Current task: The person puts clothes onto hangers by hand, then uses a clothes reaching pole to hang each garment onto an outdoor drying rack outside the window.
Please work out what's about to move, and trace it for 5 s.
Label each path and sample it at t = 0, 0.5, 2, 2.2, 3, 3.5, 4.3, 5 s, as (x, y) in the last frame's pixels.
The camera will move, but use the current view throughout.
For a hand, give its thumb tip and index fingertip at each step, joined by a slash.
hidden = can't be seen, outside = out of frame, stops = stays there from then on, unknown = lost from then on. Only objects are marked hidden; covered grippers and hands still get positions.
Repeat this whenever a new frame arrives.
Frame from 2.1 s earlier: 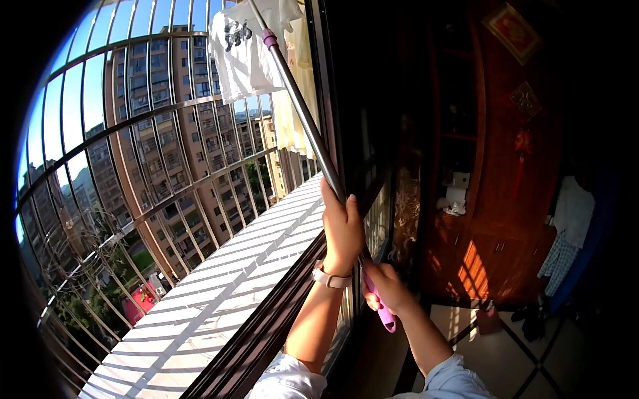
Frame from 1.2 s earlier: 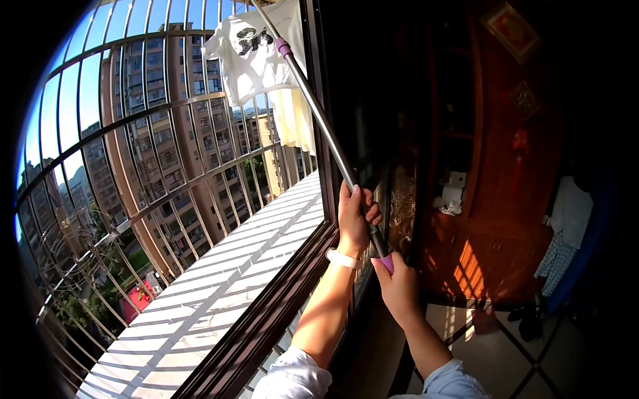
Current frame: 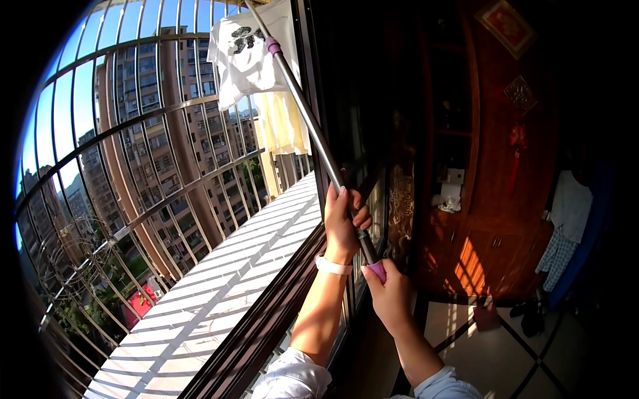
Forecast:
metal clothes reaching pole with purple grip: (316, 132) (300, 129) (319, 283) (413, 320) (541, 236) (545, 223) (559, 228) (575, 229)
pale Hello Kitty shorts on a white hanger: (571, 205) (571, 205) (571, 205) (571, 205) (571, 205) (571, 205) (583, 197) (570, 237)
left hand: (344, 190)/(346, 172) (326, 190)/(333, 172) (432, 345)/(424, 349) (501, 338)/(492, 347) (553, 248)/(551, 254) (556, 237)/(557, 241) (569, 244)/(569, 249) (577, 252)/(575, 258)
right hand: (366, 268)/(377, 274) (352, 271)/(363, 275) outside outside (569, 290)/(569, 291) (590, 208)/(592, 205) (598, 184)/(598, 187) (605, 208)/(606, 208)

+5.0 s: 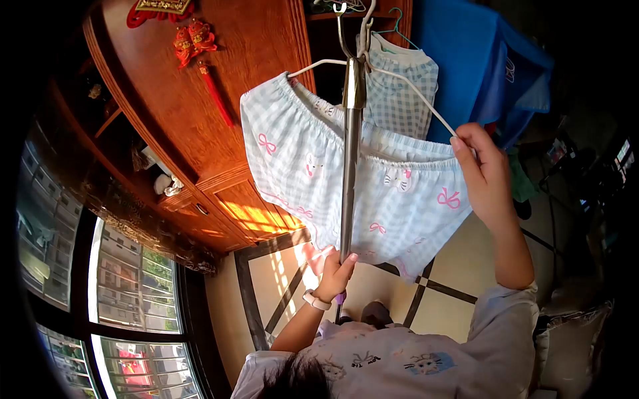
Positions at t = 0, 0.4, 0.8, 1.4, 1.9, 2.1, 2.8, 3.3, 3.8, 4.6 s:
metal clothes reaching pole with purple grip: (349, 185) (342, 240) (372, 303) (166, 387) hidden hidden hidden hidden hidden hidden
pale Hello Kitty shorts on a white hanger: (354, 190) (350, 225) (360, 287) outside hidden hidden hidden hidden hidden hidden
left hand: (355, 254)/(349, 269) (343, 310)/(328, 307) outside unknown
right hand: (456, 145)/(461, 146) (329, 346)/(332, 320) (311, 381)/(306, 373) outside outside outside unknown

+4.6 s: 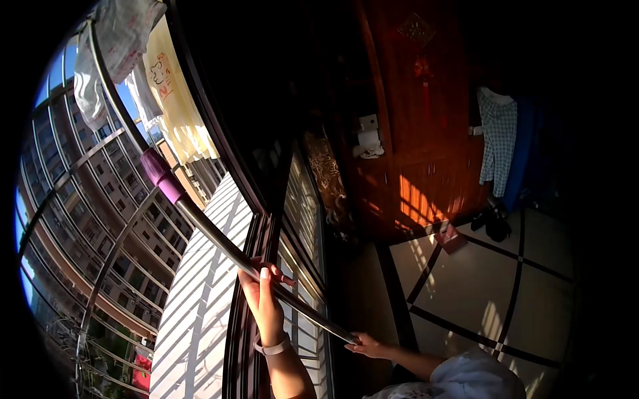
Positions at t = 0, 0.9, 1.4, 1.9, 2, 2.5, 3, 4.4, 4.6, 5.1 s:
metal clothes reaching pole with purple grip: (215, 234) (378, 211) (449, 168) (468, 147) (472, 148) (477, 141) (504, 138) (463, 174) (440, 195) (256, 163)
blue checked trousers on a teal hanger: (497, 138) (497, 138) (497, 138) (497, 138) (496, 132) (500, 122) (502, 159) (403, 134) (371, 134) (152, 141)
left hand: (261, 267)/(258, 257) (461, 217)/(464, 220) (496, 159)/(494, 160) (492, 156)/(493, 160) (493, 154)/(495, 158) (496, 152)/(498, 156) (512, 160)/(510, 163) (565, 170)/(564, 185) (579, 188)/(574, 205) (425, 310)/(370, 300)
right hand: (344, 346)/(347, 343) (462, 266)/(460, 249) (495, 227)/(494, 227) (513, 116)/(513, 109) (513, 104)/(515, 98) (517, 86)/(517, 90) (535, 105)/(533, 107) (504, 307)/(505, 306) (492, 331)/(496, 329) (409, 351)/(420, 351)

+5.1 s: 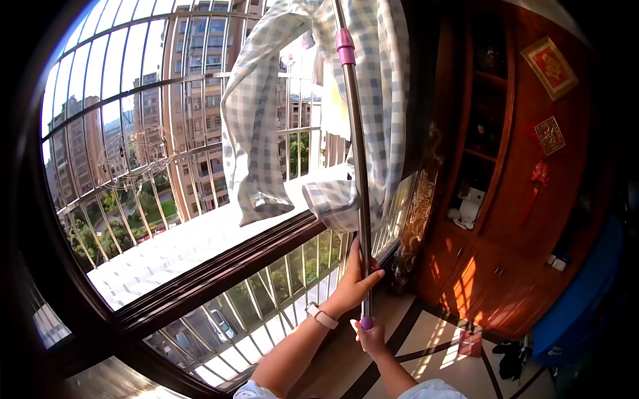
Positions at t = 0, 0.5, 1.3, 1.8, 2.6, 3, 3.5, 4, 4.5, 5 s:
metal clothes reaching pole with purple grip: (357, 140) (272, 110) (250, 120) (254, 170) (258, 200) (274, 196) (284, 203) (257, 112) (339, 196) (455, 283)
blue checked trousers on a teal hanger: (315, 100) (264, 73) (229, 100) (242, 105) (246, 135) (228, 136) (234, 144) (254, 84) (246, 116) (246, 116)
left hand: (381, 273)/(359, 235) (293, 198)/(280, 182) (260, 192)/(255, 180) (252, 199)/(251, 195) (248, 168)/(234, 146) (260, 166)/(257, 152) (270, 200)/(274, 182) (253, 136)/(236, 113) (326, 251)/(321, 252) (377, 204)/(383, 192)
right hand: (353, 324)/(359, 334) (292, 274)/(300, 279) (268, 279)/(272, 284) (282, 346)/(288, 350) (269, 303)/(277, 306) (283, 305)/(289, 306) (294, 305)/(299, 305) (289, 282)/(295, 280) (315, 331)/(330, 318) (425, 289)/(423, 298)

